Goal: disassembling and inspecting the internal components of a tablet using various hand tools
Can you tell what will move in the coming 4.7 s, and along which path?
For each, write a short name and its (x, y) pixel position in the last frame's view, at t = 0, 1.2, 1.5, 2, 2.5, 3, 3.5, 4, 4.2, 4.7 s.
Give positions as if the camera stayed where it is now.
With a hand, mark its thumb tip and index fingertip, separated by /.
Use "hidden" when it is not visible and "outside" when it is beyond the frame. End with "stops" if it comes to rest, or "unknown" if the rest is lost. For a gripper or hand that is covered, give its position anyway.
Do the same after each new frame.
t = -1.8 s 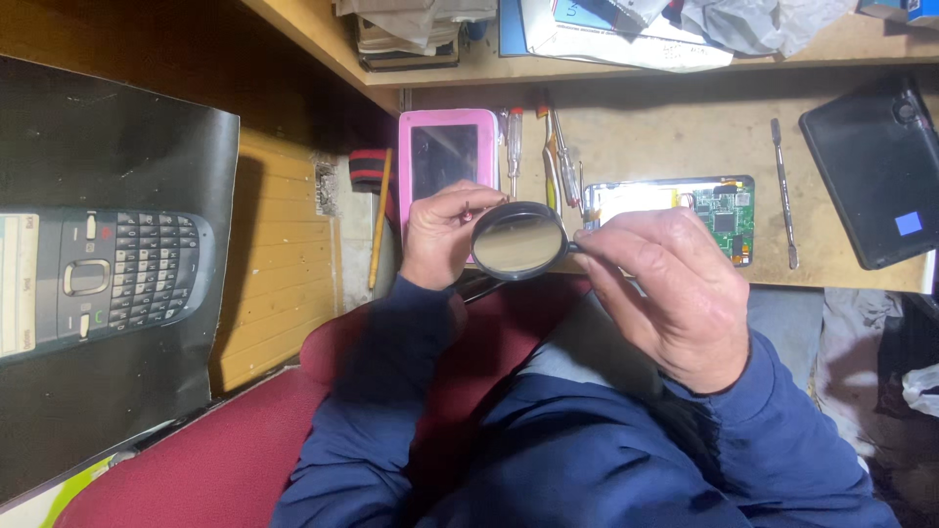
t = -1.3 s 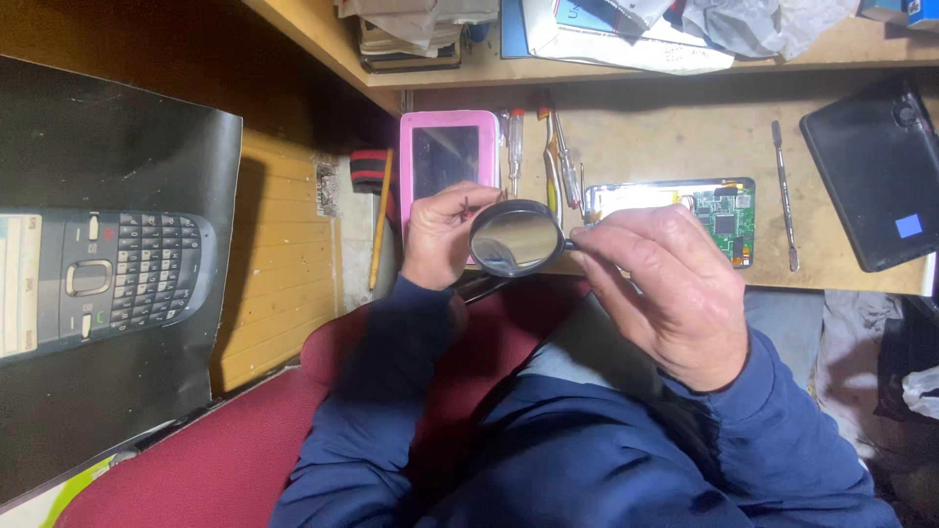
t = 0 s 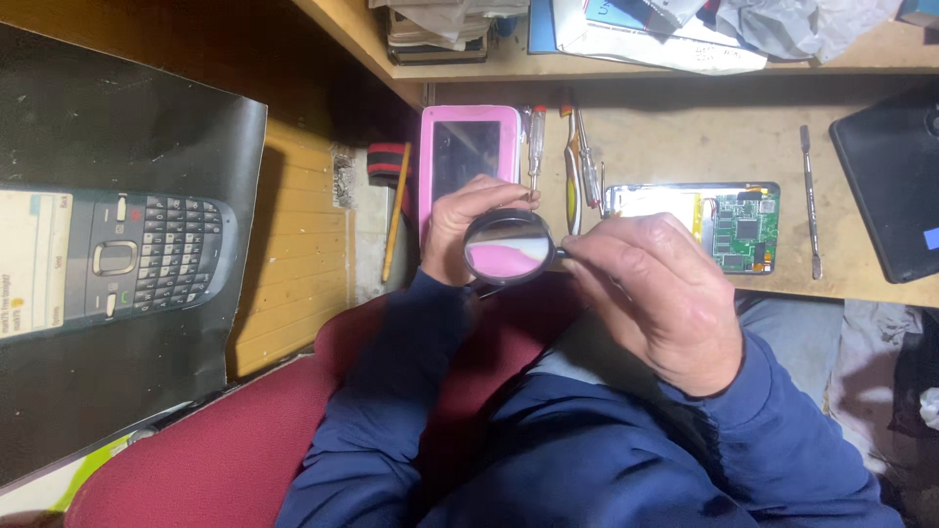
black magnifying glass: (519, 248) (581, 157) (587, 151) (630, 127) (629, 126) (644, 135) (642, 125) stops
pair of screwdrivers with clear and blue handles: hidden (514, 251) (514, 250) (511, 253) (515, 245) (515, 240) (542, 268) (552, 207) (531, 212) (538, 200)
screwdriver with red and purple handle: hidden hidden hidden hidden hidden hidden hidden (647, 295) (693, 314) (929, 327)
left hand: (529, 220)/(531, 192) (524, 209)/(529, 210) (525, 206)/(529, 205) (519, 209)/(531, 204) (517, 205)/(523, 200) (505, 196)/(510, 192) (511, 219)/(520, 213) (531, 164)/(537, 157) (541, 171)/(533, 172) (639, 183)/(636, 157)
right hand: (569, 267)/(571, 241) (621, 187)/(621, 178) (623, 175)/(623, 166) (670, 146)/(671, 143) (668, 128)/(667, 124) (673, 136)/(677, 130) (554, 298)/(540, 271) (667, 319)/(656, 316) (721, 337)/(719, 314) outside

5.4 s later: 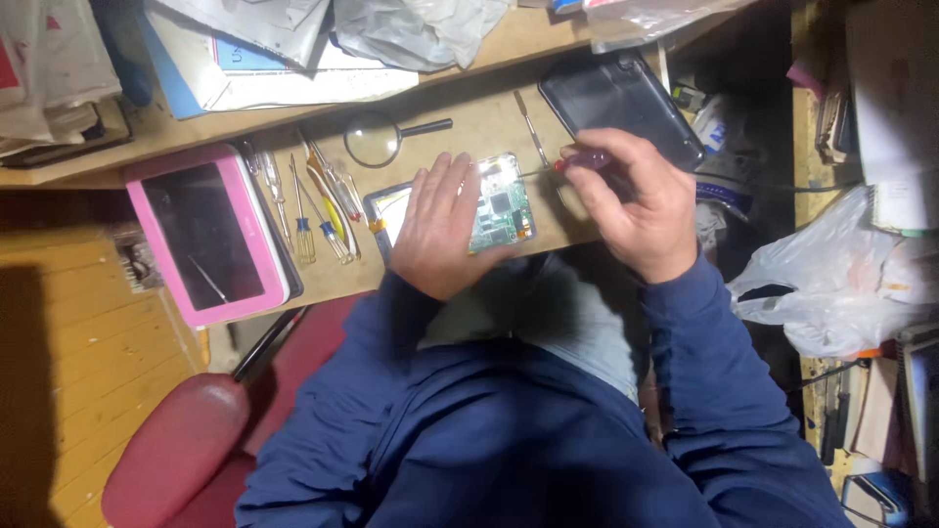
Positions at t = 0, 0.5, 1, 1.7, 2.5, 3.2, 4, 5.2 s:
screwdriver with red and purple handle: (562, 164) (539, 148) (534, 153) (524, 152) hidden hidden hidden hidden
left hand: (525, 257)/(478, 171) (514, 247)/(485, 158) (516, 246)/(482, 160) (520, 247)/(482, 160) (514, 250)/(479, 166) (509, 169)/(513, 180) (518, 158)/(496, 171) (517, 156)/(512, 162)
right hand: (572, 170)/(581, 142) (549, 151)/(554, 128) (549, 153)/(555, 134) (525, 155)/(530, 140) (507, 175)/(497, 151) (501, 165)/(509, 124) (506, 161)/(563, 145) (516, 142)/(559, 137)

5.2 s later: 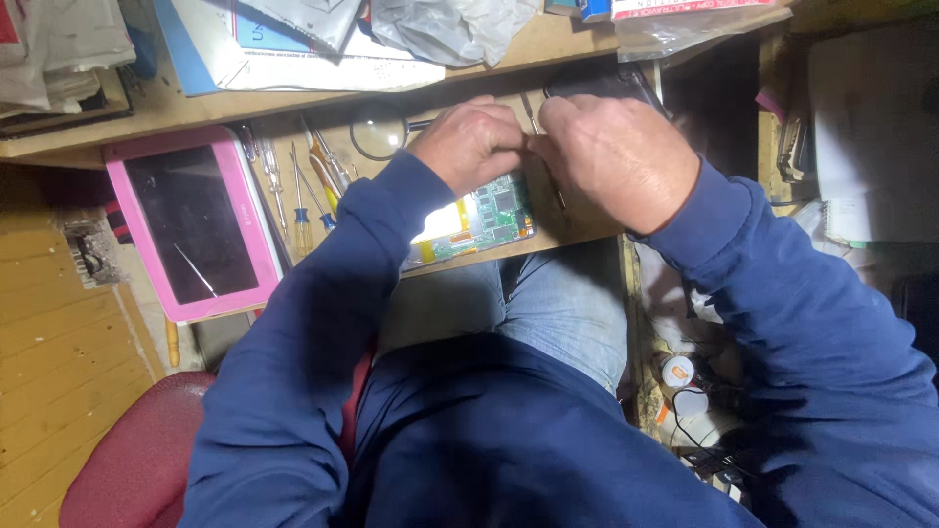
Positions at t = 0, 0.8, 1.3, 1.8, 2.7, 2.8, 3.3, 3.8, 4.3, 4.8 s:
screwdriver with red and purple handle: hidden hidden hidden hidden (637, 181) (634, 186) (661, 192) (695, 203) (703, 206) (705, 210)
left hand: (525, 155)/(520, 161) (487, 243)/(456, 210) (485, 239)/(455, 201) (483, 236)/(455, 201) (477, 138)/(480, 149) (480, 137)/(480, 149) (556, 127)/(548, 125) (613, 133)/(598, 138) (605, 127)/(601, 129) (572, 179)/(563, 165)
right hand: (530, 140)/(571, 138) (544, 148)/(540, 152) (540, 160)/(546, 149) (554, 155)/(532, 144) (645, 182)/(648, 172) (643, 190)/(645, 178) (667, 194)/(674, 188) (709, 202)/(708, 199) (718, 205)/(715, 202) (721, 207)/(719, 202)

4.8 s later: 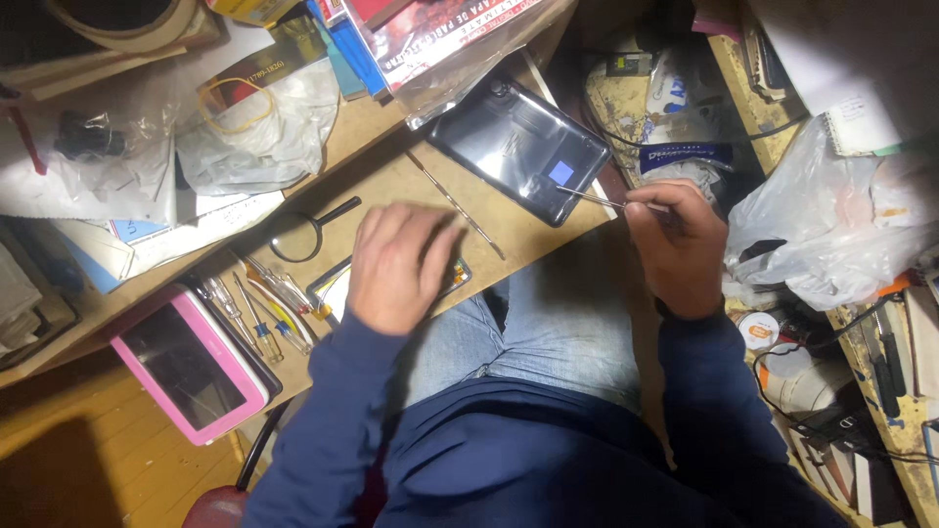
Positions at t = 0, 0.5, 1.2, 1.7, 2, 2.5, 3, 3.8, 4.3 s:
screwdriver with red and purple handle: (619, 205) (576, 218) (454, 240) (455, 256) (444, 252) (430, 258) (428, 258) (407, 263) hidden
left hand: (456, 231)/(447, 218) (428, 300)/(384, 249) (438, 278)/(423, 252) (412, 271)/(406, 253) (448, 297)/(409, 254) (450, 295)/(412, 254) (447, 293)/(412, 254) (436, 251)/(444, 250) (441, 241)/(446, 253)
right hand: (634, 198)/(632, 191) (585, 221)/(580, 206) (464, 244)/(460, 231) (462, 257)/(460, 246) (450, 255)/(450, 243) (434, 261)/(435, 246) (430, 261)/(431, 249) (412, 269)/(411, 261) (406, 256)/(444, 251)

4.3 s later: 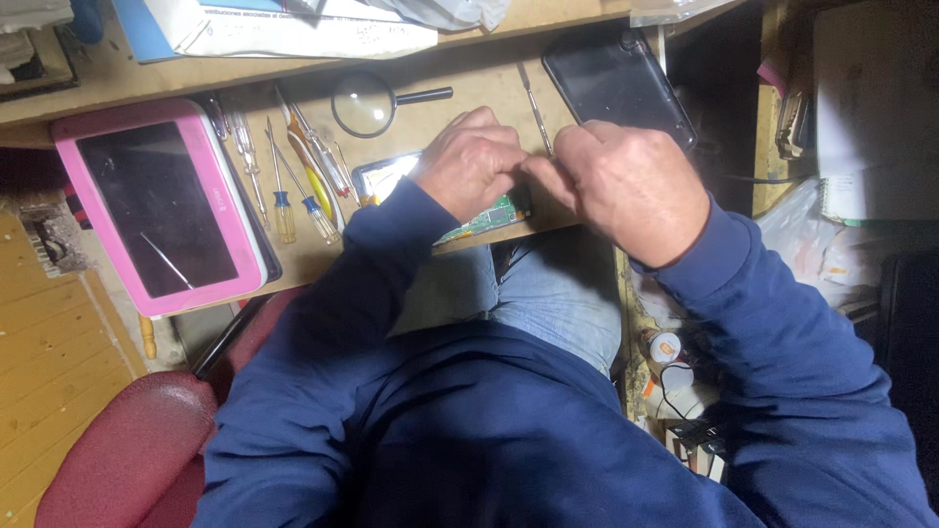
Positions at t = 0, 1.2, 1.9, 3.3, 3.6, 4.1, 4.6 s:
screwdriver with red and purple handle: hidden hidden hidden (541, 150) (580, 155) (617, 143) (637, 144)
left hand: (516, 168)/(516, 181) (538, 171)/(522, 185) (534, 176)/(522, 180) (509, 158)/(520, 160) (505, 166)/(513, 162) (520, 161)/(529, 150) (549, 151)/(552, 149)
right hand: (535, 158)/(568, 169) (556, 175)/(572, 172) (539, 171)/(567, 158) (560, 173)/(554, 161) (598, 158)/(593, 145) (633, 143)/(625, 135) (655, 144)/(647, 131)

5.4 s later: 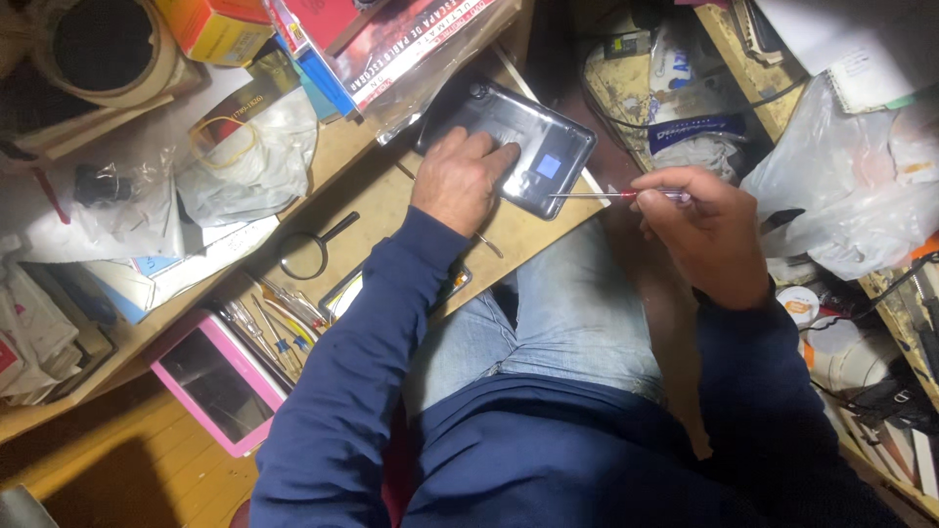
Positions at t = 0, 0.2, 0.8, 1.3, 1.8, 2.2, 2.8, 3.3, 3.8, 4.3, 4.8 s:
screwdriver with red and purple handle: (628, 195) (632, 194) (611, 212) (495, 278) (458, 273) (447, 270) (440, 273) (408, 285) (417, 268) hidden hidden
left hand: (499, 158)/(511, 157) (483, 163)/(499, 154) (399, 294)/(396, 278) (446, 309)/(393, 261) (454, 297)/(389, 246) (457, 299)/(390, 247) (455, 301)/(388, 249) (456, 267)/(459, 271) (456, 257)/(459, 269) (445, 262)/(453, 278) (460, 262)/(450, 272)
right hand: (644, 188)/(637, 178) (650, 191)/(640, 183) (627, 209)/(625, 199) (495, 275)/(499, 264) (460, 273)/(464, 263) (450, 272)/(452, 260) (440, 276)/(445, 265) (404, 291)/(415, 279) (423, 264)/(454, 263) (409, 279)/(444, 267) (404, 301)/(428, 277)

